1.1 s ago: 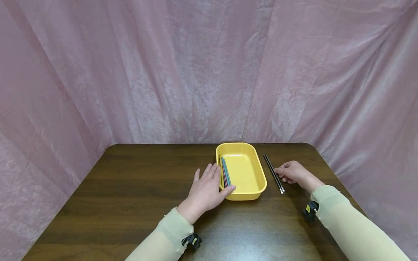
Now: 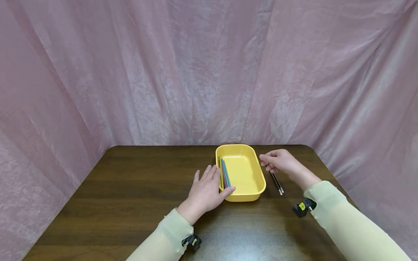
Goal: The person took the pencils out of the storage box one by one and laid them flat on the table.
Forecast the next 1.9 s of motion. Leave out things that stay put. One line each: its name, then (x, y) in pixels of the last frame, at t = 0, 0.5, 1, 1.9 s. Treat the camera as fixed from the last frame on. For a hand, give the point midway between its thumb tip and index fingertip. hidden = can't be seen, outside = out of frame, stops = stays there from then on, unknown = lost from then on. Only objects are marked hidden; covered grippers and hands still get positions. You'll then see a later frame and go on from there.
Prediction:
right hand: (258, 159) (248, 160) (238, 164) (230, 170)

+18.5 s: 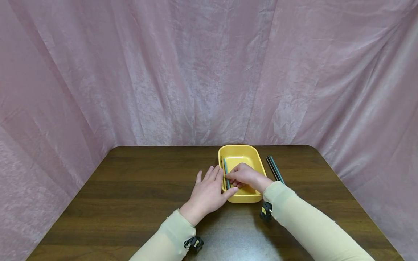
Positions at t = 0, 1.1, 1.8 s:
light blue pencil: (227, 175) (228, 173) (235, 170)
right hand: (225, 179) (227, 177) (232, 170)

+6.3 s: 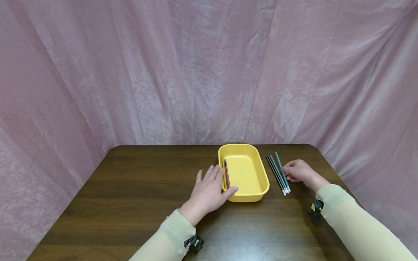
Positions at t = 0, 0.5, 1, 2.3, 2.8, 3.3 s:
right hand: (279, 171) (279, 171) (276, 166) (249, 160) (239, 163) (232, 167)

